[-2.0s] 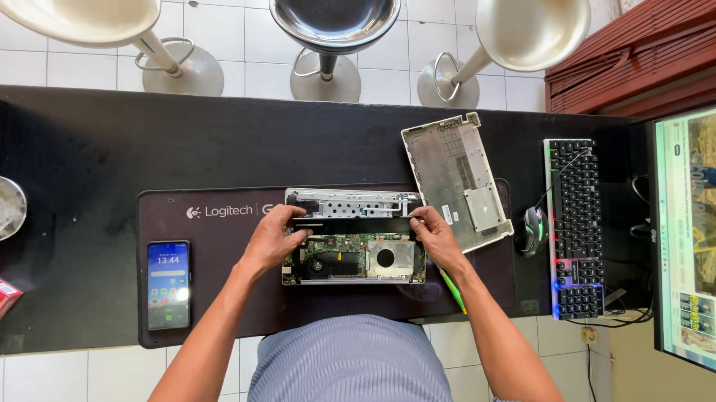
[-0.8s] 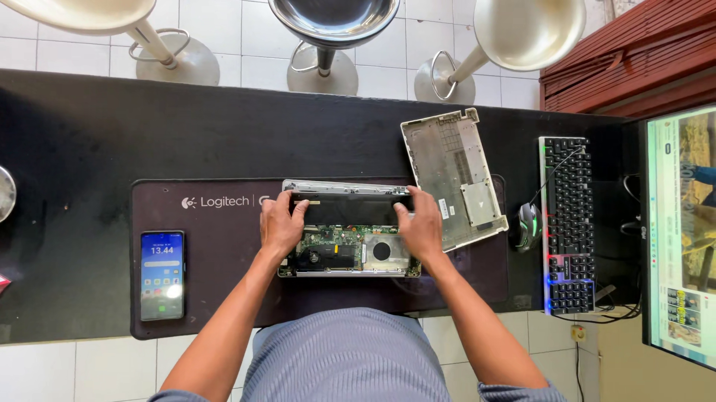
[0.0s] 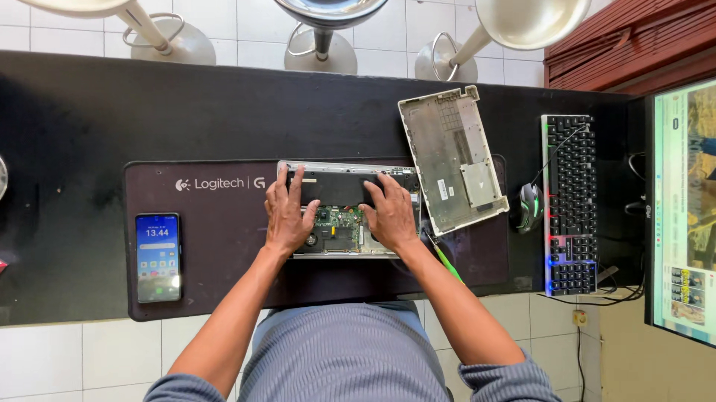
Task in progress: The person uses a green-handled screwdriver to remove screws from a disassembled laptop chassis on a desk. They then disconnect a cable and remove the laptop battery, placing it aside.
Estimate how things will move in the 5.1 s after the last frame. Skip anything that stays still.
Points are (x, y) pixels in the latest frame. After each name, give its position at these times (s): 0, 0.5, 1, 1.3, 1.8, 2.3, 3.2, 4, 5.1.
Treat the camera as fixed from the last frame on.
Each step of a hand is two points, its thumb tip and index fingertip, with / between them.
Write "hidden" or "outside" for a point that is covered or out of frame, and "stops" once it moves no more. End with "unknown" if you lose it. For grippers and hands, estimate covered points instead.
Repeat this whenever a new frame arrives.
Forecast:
left hand: (316, 202)/(301, 166) (336, 212)/(331, 211) (333, 210)/(331, 210) (334, 215)/(333, 213) (342, 224)/(339, 217) (341, 222)/(341, 216) (334, 224)/(341, 215) (332, 221)/(342, 214) (273, 233)/(265, 216)
right hand: (361, 206)/(367, 183) (356, 210)/(358, 209) (354, 210)/(354, 209) (350, 216)/(353, 214) (346, 217)/(350, 216) (346, 218)/(350, 215) (348, 215)/(350, 213) (351, 216)/(353, 214) (353, 210)/(355, 174)

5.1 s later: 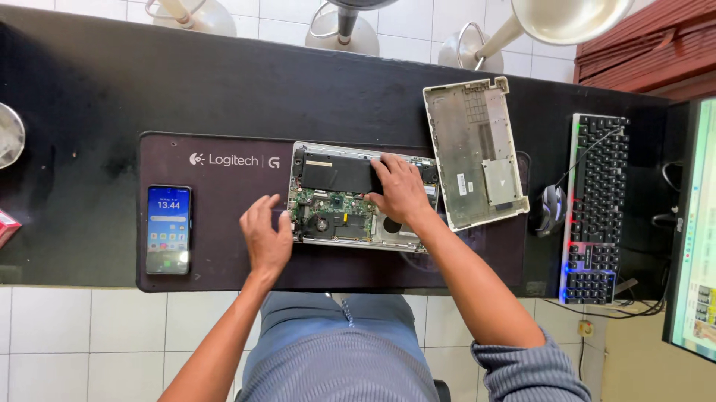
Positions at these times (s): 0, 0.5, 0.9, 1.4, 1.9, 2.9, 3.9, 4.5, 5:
black laptop battery: (362, 175) (361, 175) (360, 174) (363, 163) (373, 155) (467, 124) (471, 151) stops
open silver laptop chassis: (362, 198) (362, 198) (362, 198) (362, 198) (362, 198) (362, 198) (362, 198) (340, 201) (332, 203)
left hand: (285, 216)/(278, 197) (275, 232)/(261, 209) (275, 233)/(261, 209) (275, 231)/(261, 207) (275, 231)/(261, 207) (275, 232)/(259, 207) (268, 216)/(262, 204) (282, 201)/(260, 195) (279, 230)/(253, 214)
right hand: (367, 198)/(373, 161) (372, 197)/(372, 162) (371, 196)/(368, 167) (378, 178)/(371, 157) (379, 143)/(374, 148) (469, 121)/(467, 125) (446, 220)/(455, 210) (403, 234)/(412, 220) (458, 191)/(493, 183)

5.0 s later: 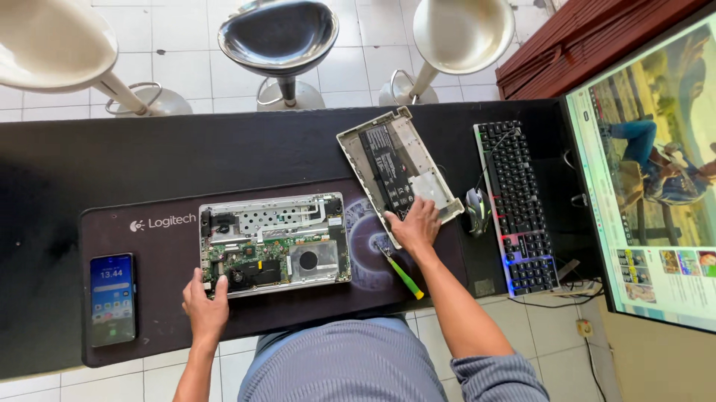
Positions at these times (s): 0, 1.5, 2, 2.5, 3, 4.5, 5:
black laptop battery: (390, 173) (326, 256) (324, 255) (326, 255) (327, 256) (315, 254) (303, 240)
open silver laptop chassis: (274, 245) (256, 245) stops
left hand: (222, 279)/(198, 269) (241, 244)/(258, 237) (238, 244)/(254, 237) (241, 245)/(257, 238) (245, 243)/(260, 238) (254, 237)/(247, 226) (236, 226)/(227, 222)
right hand: (385, 211)/(417, 198) (409, 230)/(398, 230) (408, 230)/(396, 230) (409, 232)/(398, 232) (410, 234)/(400, 234) (400, 239)/(391, 236) (414, 226)/(376, 224)

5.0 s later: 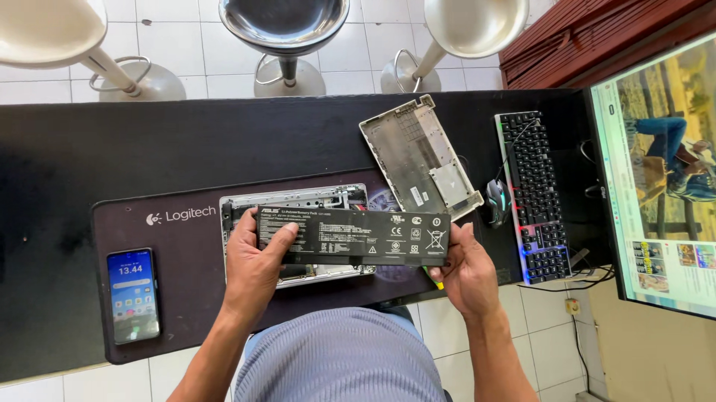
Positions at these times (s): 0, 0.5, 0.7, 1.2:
right hand: (469, 224)/(425, 220) (466, 224)/(429, 219) (467, 224)/(428, 220) (453, 228)/(425, 224)

